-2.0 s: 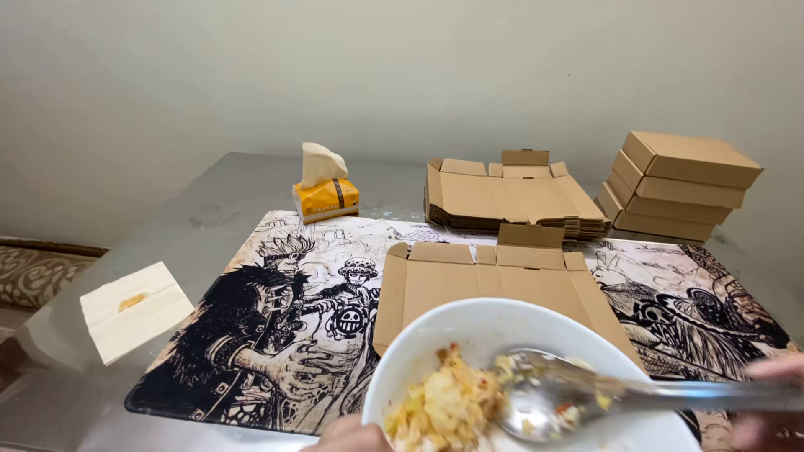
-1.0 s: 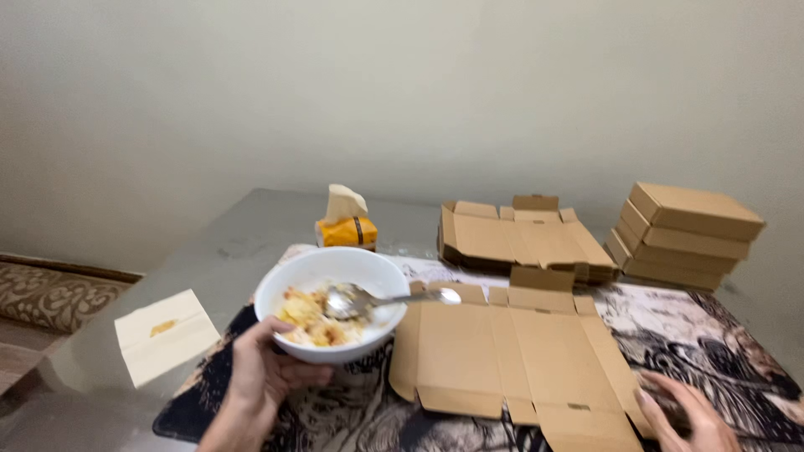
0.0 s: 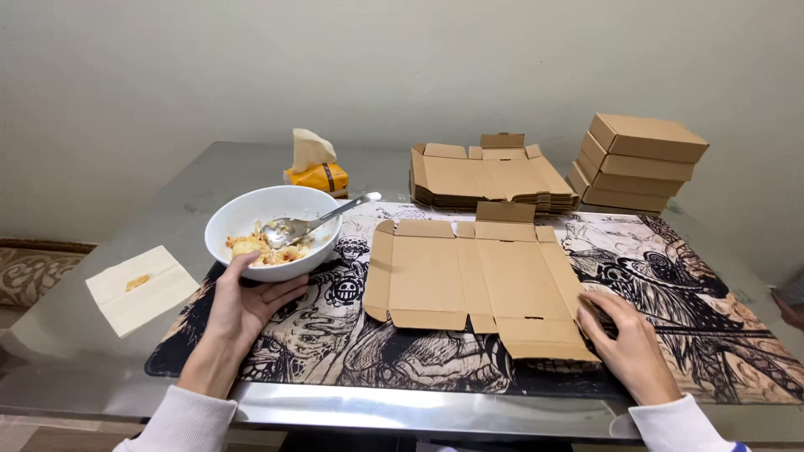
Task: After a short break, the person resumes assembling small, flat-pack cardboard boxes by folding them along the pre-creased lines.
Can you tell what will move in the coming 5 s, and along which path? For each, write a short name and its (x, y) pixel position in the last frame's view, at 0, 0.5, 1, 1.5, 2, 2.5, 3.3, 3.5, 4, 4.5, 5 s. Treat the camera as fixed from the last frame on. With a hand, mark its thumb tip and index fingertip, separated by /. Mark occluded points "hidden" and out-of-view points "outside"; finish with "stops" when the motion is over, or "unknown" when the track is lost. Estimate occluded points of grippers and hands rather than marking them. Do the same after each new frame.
left hand: (262, 255)/(264, 250) (372, 305)/(371, 288) (401, 323)/(401, 301) (410, 325)/(404, 303) stops

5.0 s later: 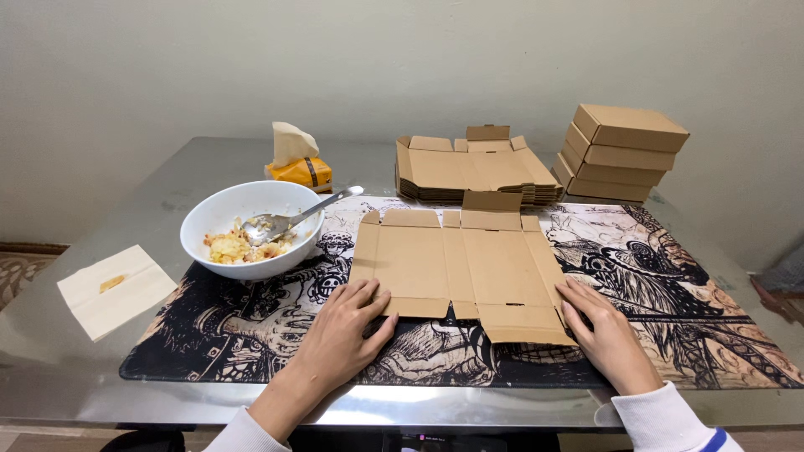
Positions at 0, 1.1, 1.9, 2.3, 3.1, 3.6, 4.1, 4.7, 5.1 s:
right hand: (563, 309)/(557, 287) (564, 309)/(557, 286) (564, 308)/(558, 286) (563, 308)/(557, 286) (567, 304)/(564, 287) (581, 297)/(580, 305) (578, 302)/(578, 311) (557, 310)/(563, 318) (552, 314)/(558, 320)

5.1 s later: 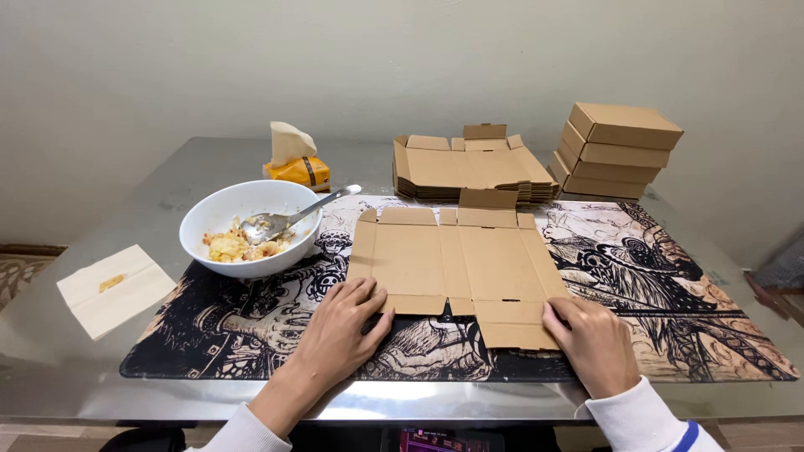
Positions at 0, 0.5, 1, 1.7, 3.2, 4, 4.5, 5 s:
left hand: (392, 313)/(385, 301) (442, 353)/(439, 320) (472, 376)/(475, 323) (471, 381)/(477, 331) (477, 387)/(487, 342) (480, 392)/(492, 345) stops
right hand: (548, 310)/(554, 317) (530, 320)/(531, 304) (523, 323)/(521, 306) (504, 321)/(502, 305) (491, 320)/(495, 288) (505, 319)/(496, 287) (518, 322)/(522, 282) (537, 320)/(534, 279)

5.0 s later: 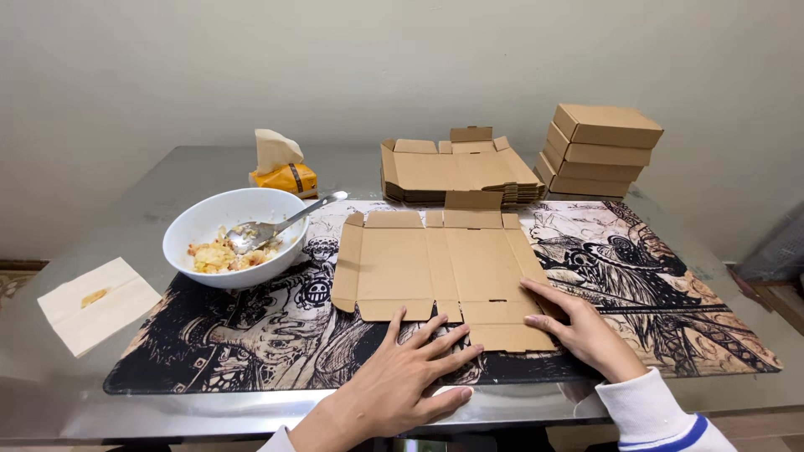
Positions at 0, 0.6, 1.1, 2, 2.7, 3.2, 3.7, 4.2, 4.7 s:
flat cardboard box blank: (442, 267) (448, 270) (455, 276) (451, 270) (461, 270) (467, 273) (478, 279) (483, 279) (486, 279)
left hand: (469, 395)/(484, 346) (469, 391)/(479, 334) (464, 385)/(465, 334) (439, 350)/(415, 311) (427, 347)/(422, 310) (427, 348)/(428, 327) (427, 352)/(428, 326) (424, 353)/(430, 328) (418, 348)/(414, 339)
right hand: (526, 321)/(522, 281) (528, 323)/(527, 280) (502, 327)/(498, 296) (472, 344)/(448, 309) (446, 339)/(432, 310) (447, 332)/(443, 306) (445, 329)/(442, 310) (433, 339)/(429, 324) (458, 318)/(455, 310)

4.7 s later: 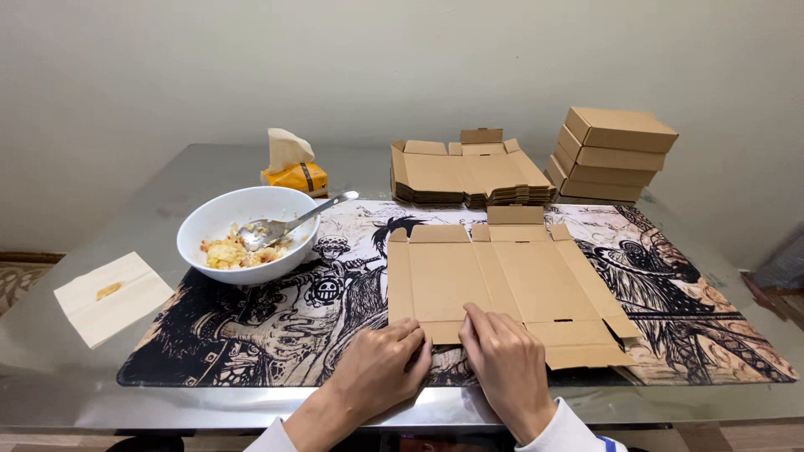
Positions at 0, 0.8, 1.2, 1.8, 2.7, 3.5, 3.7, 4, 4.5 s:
flat cardboard box blank: (498, 281) (503, 281) (505, 280) (503, 279) (495, 288) (493, 289) (487, 289) stops
left hand: (428, 348)/(424, 339) (430, 348)/(427, 332) (423, 340)/(419, 310) (413, 313)/(395, 337) (419, 249)/(415, 253) (421, 253)/(415, 240) (414, 253)/(410, 242) (419, 253)/(405, 241) (422, 259)/(410, 255)
right hand: (468, 319)/(465, 311) (443, 345)/(438, 322) (442, 343)/(437, 324) (414, 342)/(413, 316) (392, 353)/(392, 319) (417, 323)/(395, 312) (407, 322)/(388, 313) (442, 274)/(438, 262) (439, 278)/(439, 257)

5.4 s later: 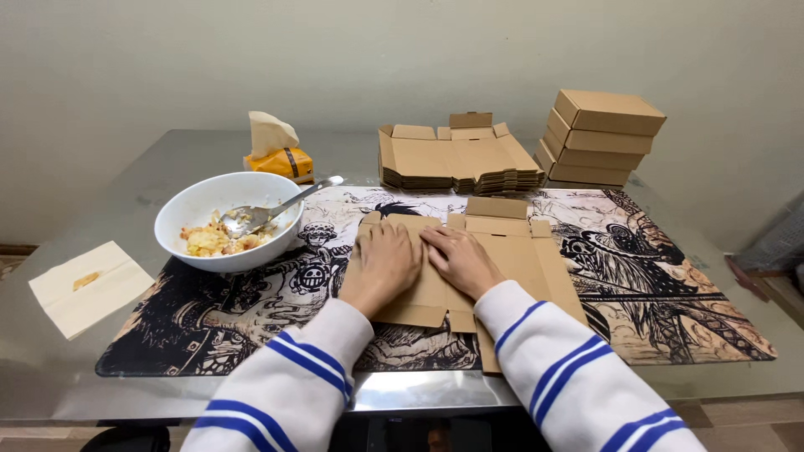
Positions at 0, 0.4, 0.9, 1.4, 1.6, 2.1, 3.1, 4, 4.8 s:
left hand: (418, 242)/(399, 233) (418, 244)/(401, 228) (431, 245)/(414, 227) (450, 249)/(438, 230) (448, 254)/(439, 233) (453, 259)/(457, 235) (457, 261)/(462, 231) (458, 260)/(461, 235) (467, 259)/(462, 237)
right hand: (433, 247)/(418, 233) (442, 242)/(431, 235) (449, 248)/(431, 233) (456, 250)/(440, 234) (459, 253)/(440, 236) (468, 246)/(457, 240) (467, 246)/(457, 225) (467, 239)/(465, 224) (470, 241)/(477, 221)

